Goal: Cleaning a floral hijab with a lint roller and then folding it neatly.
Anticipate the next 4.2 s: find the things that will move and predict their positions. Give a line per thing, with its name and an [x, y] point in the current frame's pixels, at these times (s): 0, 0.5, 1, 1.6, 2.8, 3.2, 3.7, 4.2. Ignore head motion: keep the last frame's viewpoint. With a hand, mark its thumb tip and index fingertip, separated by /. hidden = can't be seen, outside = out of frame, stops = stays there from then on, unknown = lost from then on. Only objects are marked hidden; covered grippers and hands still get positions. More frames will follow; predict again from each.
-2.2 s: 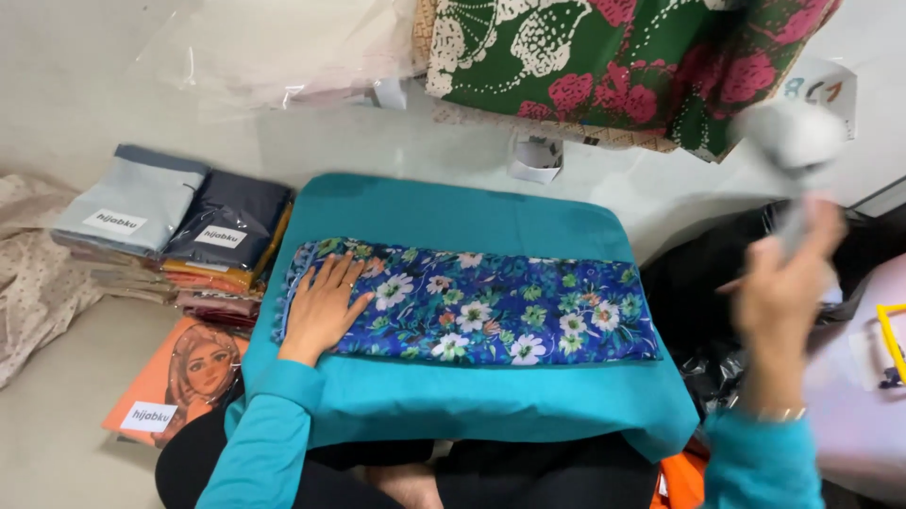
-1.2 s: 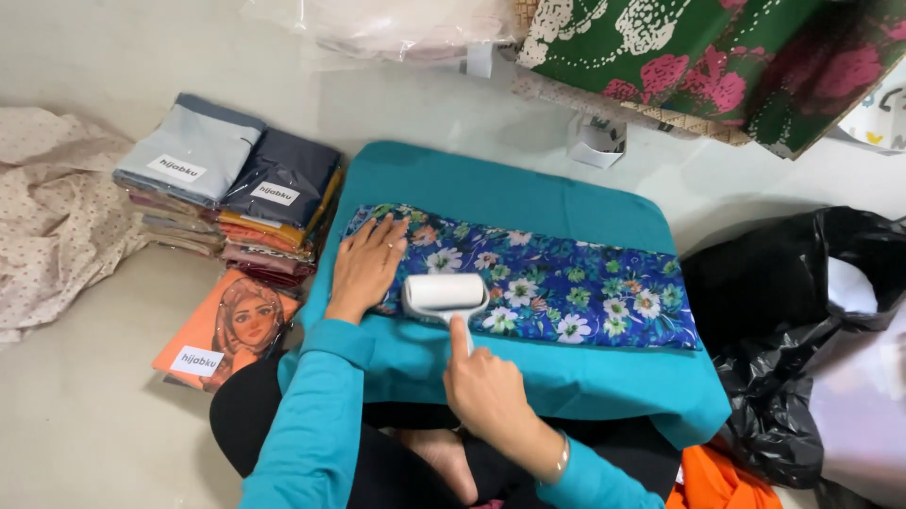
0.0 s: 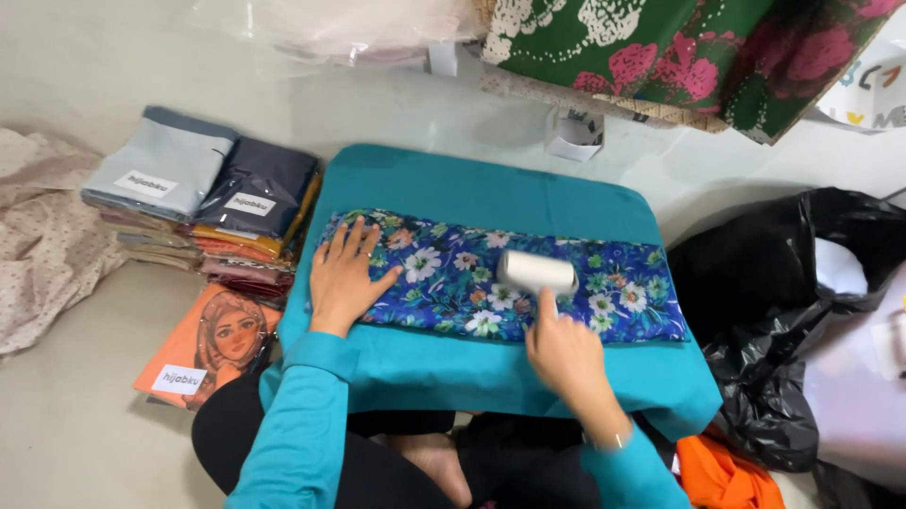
blue floral hijab: [488, 283] [488, 283] [488, 283] [488, 283] [496, 288] [506, 242] [496, 283] [491, 282]
white lint roller: [539, 286] [604, 253] [638, 311] [671, 330] [641, 199] stops
left hand: [400, 269]/[375, 229] [396, 263]/[375, 226] [396, 266]/[375, 228] [395, 265]/[374, 227] [358, 243]/[357, 223] [302, 206]/[323, 180] [314, 328]/[324, 308] [378, 274]/[366, 242]
right hand: [536, 331]/[549, 298] [589, 293]/[599, 269] [622, 358]/[636, 322] [650, 378]/[661, 343] [627, 270]/[619, 249] [706, 231]/[708, 218] [698, 312]/[679, 300] [648, 228]/[652, 199]

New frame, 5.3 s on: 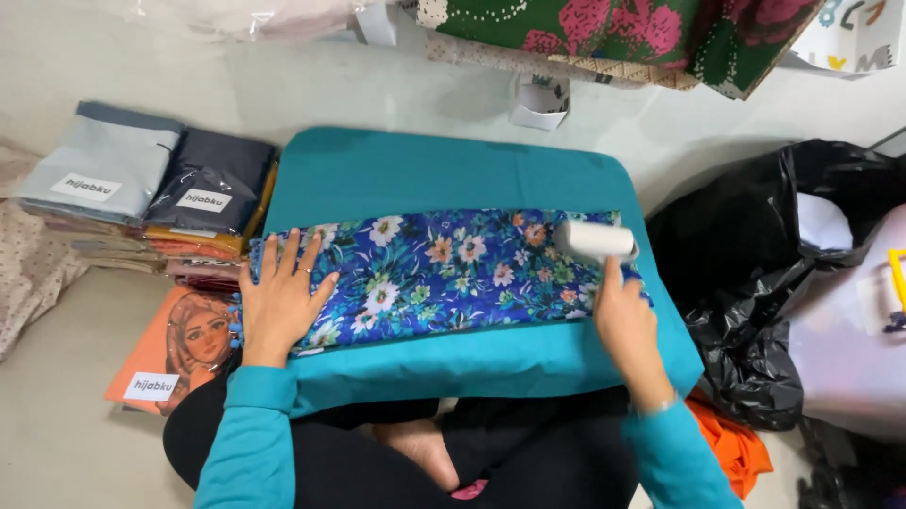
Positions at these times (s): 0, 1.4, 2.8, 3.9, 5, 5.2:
white lint roller: [603, 253] [526, 305] [382, 284] [540, 230] [725, 235] outside
left hand: [335, 274]/[316, 236] [323, 277]/[304, 238] [329, 288]/[304, 244] stops
right hand: [603, 290]/[614, 260] [544, 345]/[543, 299] [406, 323]/[394, 280] [541, 269]/[546, 238] [726, 287]/[736, 252] [895, 137]/outside

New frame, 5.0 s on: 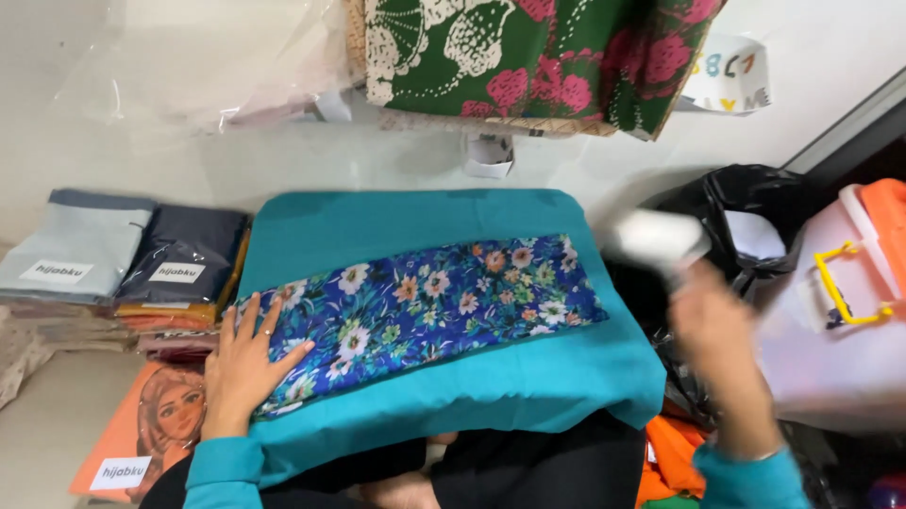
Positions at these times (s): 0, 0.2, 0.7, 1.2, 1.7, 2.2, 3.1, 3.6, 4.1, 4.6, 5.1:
blue floral hijab: [422, 311] [422, 311] [422, 311] [422, 311] [424, 310] [475, 289] [468, 327] [404, 318] [367, 318] stops
white lint roller: [668, 252] [786, 90] [720, 115] [715, 121] stops
left hand: [312, 347]/[277, 301] [312, 347]/[277, 301] [321, 356]/[291, 307] [277, 395]/[309, 357] [280, 393]/[312, 352] [222, 295]/[226, 261] [501, 354]/[496, 306] [391, 255]/[452, 257] [286, 288]/[305, 279] [301, 302]/[287, 288] [339, 328]/[300, 318]
right hand: [676, 298]/[679, 266] [779, 158]/[797, 120] [704, 175]/[729, 135] [593, 322]/[579, 305] [606, 314]/[592, 308] [722, 223]/[719, 213] [647, 344]/[639, 335] [496, 316]/[467, 265] [485, 331]/[474, 287] [418, 360]/[412, 316] [417, 364]/[408, 328]

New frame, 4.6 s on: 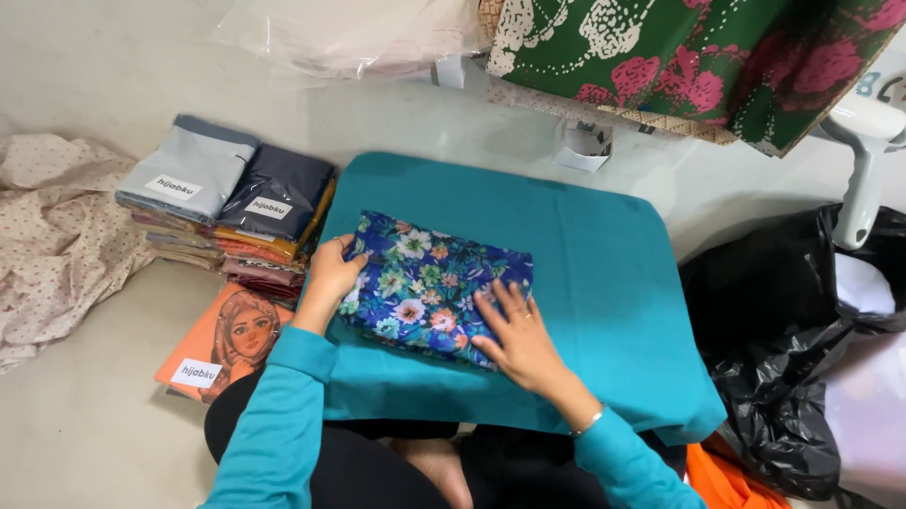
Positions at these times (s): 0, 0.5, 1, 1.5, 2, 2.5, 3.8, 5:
blue floral hijab: [436, 290] [438, 291] [528, 279] [616, 207] [515, 320] [521, 282] [520, 275] [509, 270]
left hand: [372, 257]/[360, 241] [406, 290]/[368, 272] [515, 300]/[519, 230] [509, 212]/[537, 170] [447, 365]/[488, 348] [493, 282]/[485, 282] [483, 251]/[458, 248] [479, 261]/[486, 234]
right hand: [479, 337]/[480, 293] [474, 340]/[471, 303] [539, 295]/[565, 204] [620, 229]/[644, 207] [564, 367]/[549, 348] [565, 301]/[572, 319] [515, 280]/[510, 248] [502, 274]/[502, 238]

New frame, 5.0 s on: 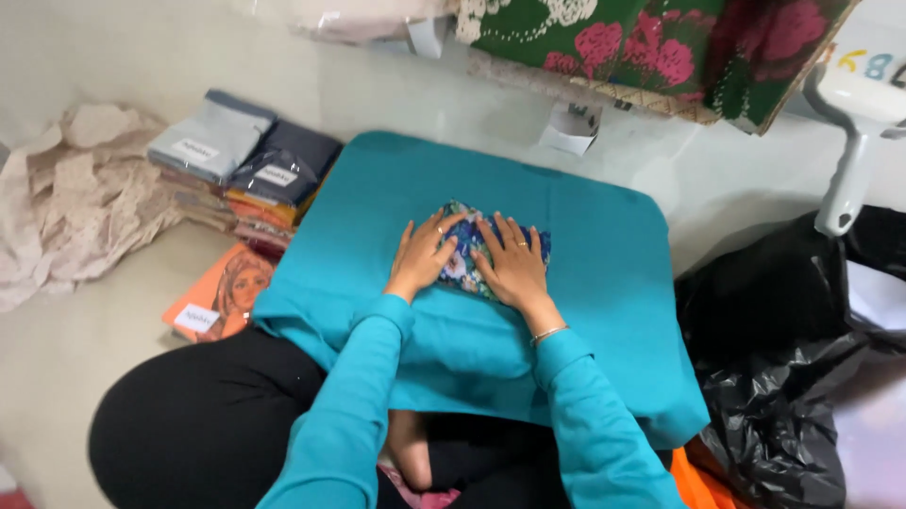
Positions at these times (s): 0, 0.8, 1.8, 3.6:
left hand: [455, 240]/[465, 215] [453, 237]/[456, 209] [440, 176]/[433, 133] outside

